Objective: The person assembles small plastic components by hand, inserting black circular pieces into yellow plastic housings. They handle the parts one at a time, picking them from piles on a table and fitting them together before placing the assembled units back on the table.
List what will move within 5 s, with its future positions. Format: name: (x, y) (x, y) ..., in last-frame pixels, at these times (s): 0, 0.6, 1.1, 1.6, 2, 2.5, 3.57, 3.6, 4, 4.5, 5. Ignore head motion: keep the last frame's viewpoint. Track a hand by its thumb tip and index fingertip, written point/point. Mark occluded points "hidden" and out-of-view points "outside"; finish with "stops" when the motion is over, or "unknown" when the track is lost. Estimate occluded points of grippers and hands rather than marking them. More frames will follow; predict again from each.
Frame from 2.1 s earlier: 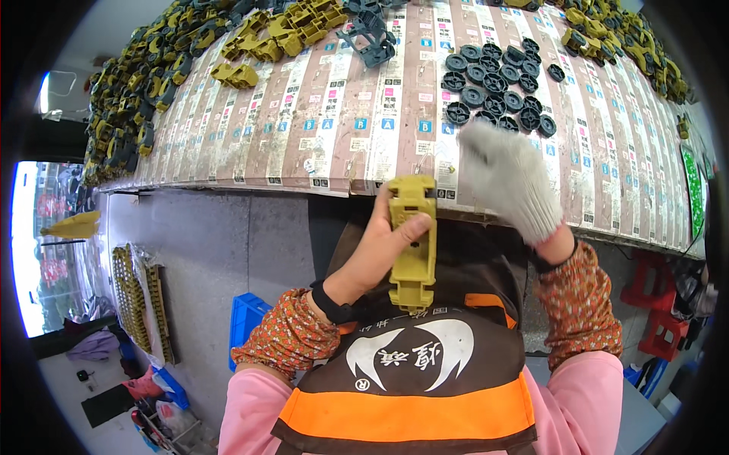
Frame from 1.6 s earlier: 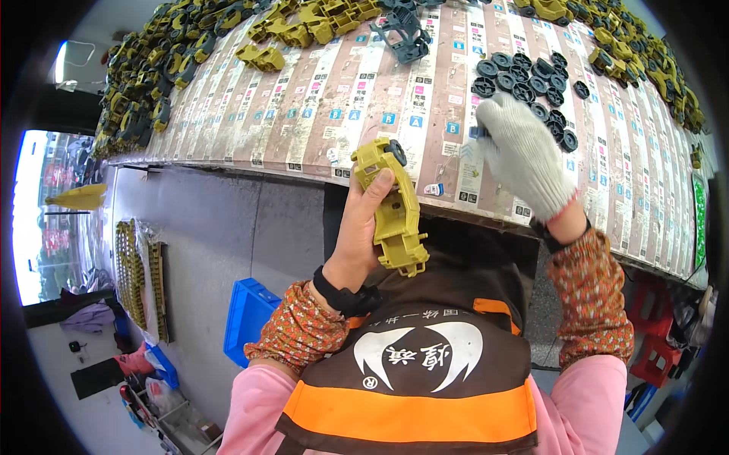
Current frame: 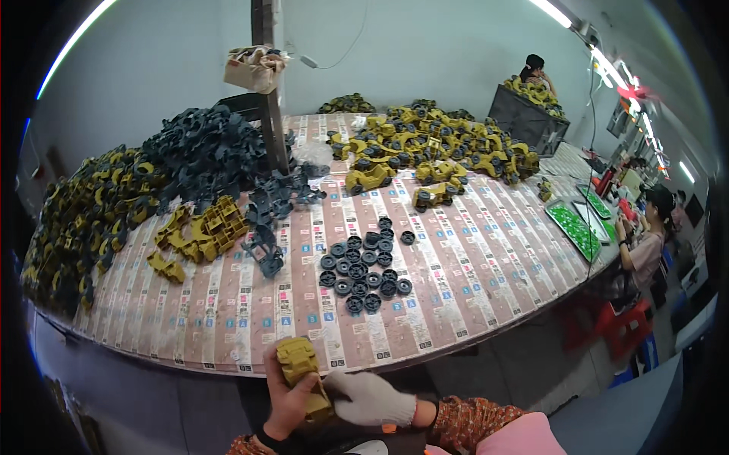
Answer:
yellow toy car housing: (303, 378) (315, 384) (267, 355) (278, 368) (279, 372) (288, 378) (318, 390) (318, 389) (320, 389) (324, 384) (327, 388)
black plastic wheel: (403, 286) (403, 286) (403, 286) (399, 288) (396, 290) (400, 311) (335, 362) (335, 361) (337, 362) (324, 360) (310, 357)
left hand: (317, 376)/(285, 342) (267, 370)/(289, 345) (255, 345)/(261, 326) (271, 361)/(273, 338) (273, 366)/(274, 345) (284, 373)/(290, 360) (319, 378)/(297, 349) (321, 378)/(296, 348) (325, 380)/(297, 348) (341, 389)/(304, 352) (343, 390)/(311, 352)
right hand: (339, 395)/(330, 382) (344, 379)/(341, 358) (339, 341)/(346, 327) (385, 290)/(382, 280) (402, 296)/(402, 286) (402, 312)/(401, 305) (343, 366)/(331, 352) (342, 366)/(331, 352) (344, 362)/(333, 354) (348, 378)/(337, 354) (352, 366)/(345, 353)

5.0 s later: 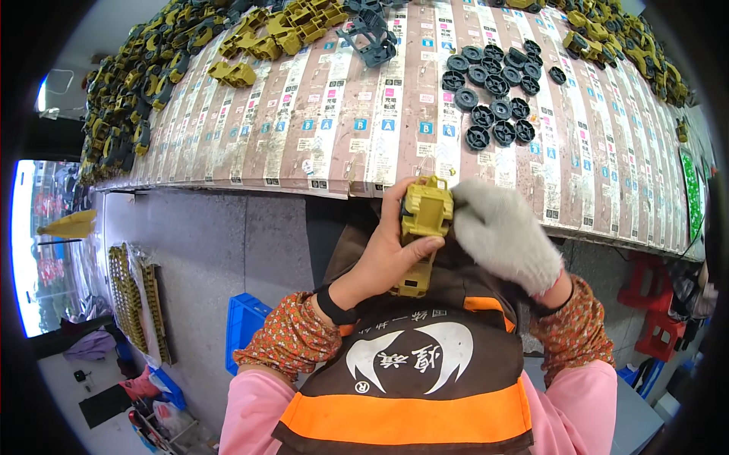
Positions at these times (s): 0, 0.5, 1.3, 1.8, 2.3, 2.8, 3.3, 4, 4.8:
yellow toy car housing: (423, 231) (382, 214) (374, 206) (372, 214) (407, 150) (591, 12) hidden hidden hidden
yellow toy car housing: (243, 32) (243, 32) (243, 32) (243, 32) (243, 32) (243, 32) (243, 32) (243, 32) (265, 41)
yellow toy car housing: (232, 74) (232, 74) (232, 74) (232, 74) (232, 74) (232, 74) (232, 74) (232, 74) (262, 91)
bunch of yellow housings: (304, 22) (304, 22) (304, 22) (304, 22) (304, 22) (304, 22) (311, 18) (352, 58) (374, 65)
black plastic wheel: (411, 183) (393, 175) (375, 160) (382, 167) hidden hidden hidden hidden hidden
black plastic wheel: (477, 138) (481, 146) (424, 235) hidden hidden hidden hidden hidden hidden
left hand: (442, 240)/(414, 176) (377, 184)/(372, 166) (354, 180)/(352, 161) (391, 216)/(316, 166) (410, 151)/(355, 109) (313, 101)/(306, 89) (326, 14)/(311, 3) (357, 63)/(355, 35) (274, 49)/(263, 51)
right hand: (465, 210)/(460, 189) (492, 143)/(482, 126) (429, 253)/(431, 222) (437, 266)/(421, 231) (427, 222)/(444, 171) (615, 20)/(603, 23) (514, 189)/(517, 142) (507, 190)/(508, 161) (511, 193)/(512, 165)

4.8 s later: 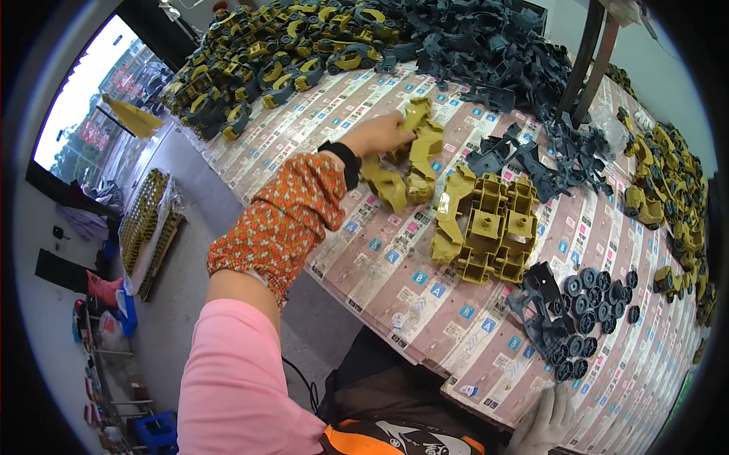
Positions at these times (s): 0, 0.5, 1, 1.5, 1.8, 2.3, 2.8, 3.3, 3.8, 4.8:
yellow toy car housing: (410, 121) (432, 144) (471, 354) (491, 367) (480, 365) (452, 435) (443, 428) (446, 420) (456, 426) (443, 402)
yellow toy car housing: (384, 183) (411, 267) stops
black plastic wheel: (579, 369) (579, 369) (585, 371) (560, 379) (551, 386) (506, 408) (490, 409) (478, 409) (477, 396) (473, 364)
black plastic wheel: hidden hidden hidden (585, 385) (585, 385) (585, 385) (585, 385) (585, 385) (585, 385) (468, 439)
left hand: (415, 138)/(401, 126) (444, 151)/(431, 140) (441, 391)/(445, 371) (479, 384)/(482, 345) (476, 366)/(482, 330) (468, 437)/(484, 381) (462, 429)/(466, 393) (463, 423)/(461, 384) (470, 429)/(476, 388) (460, 393)/(459, 368)
right hand: (537, 408)/(553, 387) (538, 406)/(553, 387) (583, 378)/(594, 366) (560, 381)/(571, 377) (547, 393)/(556, 390) (506, 415)/(514, 397) (488, 419)/(501, 402) (479, 426)/(491, 406) (498, 428)/(502, 415) (464, 436)/(477, 417)

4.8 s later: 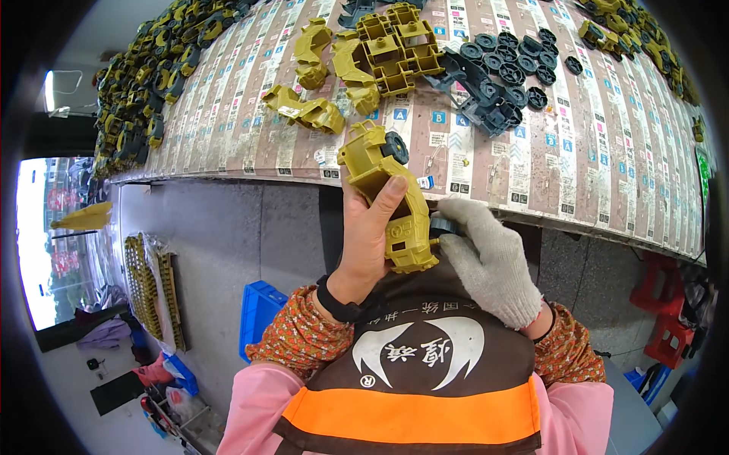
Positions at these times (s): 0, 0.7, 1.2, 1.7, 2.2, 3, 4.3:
yellow toy car housing: (390, 198) (411, 199) (437, 157) (441, 161) (446, 188) (440, 244) (426, 266)
black plastic wheel: (536, 98) (536, 98) (536, 98) (536, 98) (537, 97) (459, 201) (448, 218)
left hand: (395, 175)/(389, 160) (440, 209)/(385, 156) (442, 169)/(406, 122) (454, 201)/(426, 141) (416, 199)/(415, 167) (434, 213)/(414, 166) (440, 236)/(428, 196)
right hand: (451, 238)/(449, 207) (449, 260)/(442, 226) (450, 226)/(474, 160) (447, 237)/(459, 193) (538, 97)/(542, 91) (461, 205)/(461, 200) (458, 237)/(455, 212)

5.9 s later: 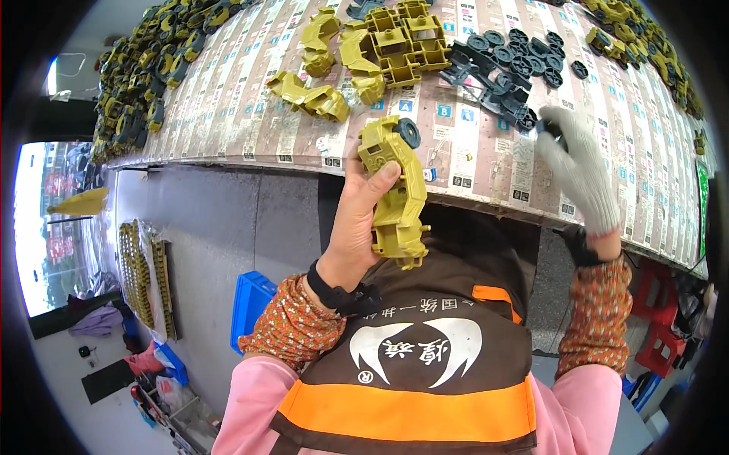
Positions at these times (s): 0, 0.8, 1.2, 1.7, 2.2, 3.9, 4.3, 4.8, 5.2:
yellow toy car housing: (395, 191) (399, 182) (407, 177) (441, 162) (606, 10) hidden hidden hidden hidden
black plastic wheel: (408, 133) (408, 119) (427, 113) hidden hidden hidden hidden hidden hidden
black plastic wheel: (547, 129) (444, 214) hidden hidden hidden hidden hidden hidden hidden
left hand: (395, 168)/(382, 135) (408, 165)/(361, 121) (428, 182)/(340, 120) (462, 183)/(383, 105) (282, 220)/(280, 201) (373, 216)/(364, 204) (365, 198)/(357, 192) (364, 210)/(359, 197) (342, 218)/(345, 207)
right hand: (543, 141)/(538, 123) (456, 223)/(442, 199) (455, 243)/(449, 198) (440, 235)/(464, 169) (599, 40)/(593, 20) (480, 159)/(470, 127) (486, 163)/(475, 130) (463, 169)/(449, 142) (438, 170)/(428, 157)

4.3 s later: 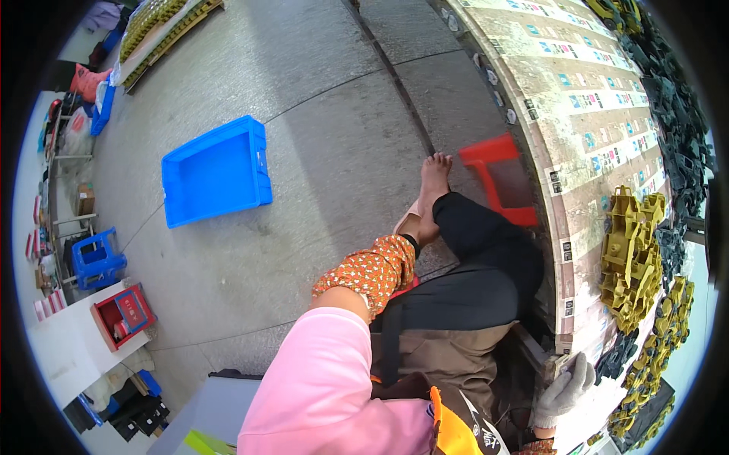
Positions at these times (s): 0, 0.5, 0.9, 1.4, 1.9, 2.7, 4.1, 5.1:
dark grey plastic chassis piece: (613, 355) (613, 355) (613, 355) (613, 355) (613, 355) (613, 355) (608, 345) (673, 273)
left hand: (444, 221)/(440, 205) (434, 230)/(439, 212) (412, 210)/(420, 202) (393, 189)/(398, 190) (397, 192)/(403, 199) (402, 200)/(405, 204) (495, 265)/(514, 253) (477, 313)/(501, 301)
right hand: (568, 374)/(584, 355) (565, 371)/(579, 353) (565, 365)/(573, 357) (582, 385)/(593, 382) (575, 384)/(594, 381) (575, 383)/(595, 381) (587, 362)/(619, 355) (656, 304)/(666, 296)

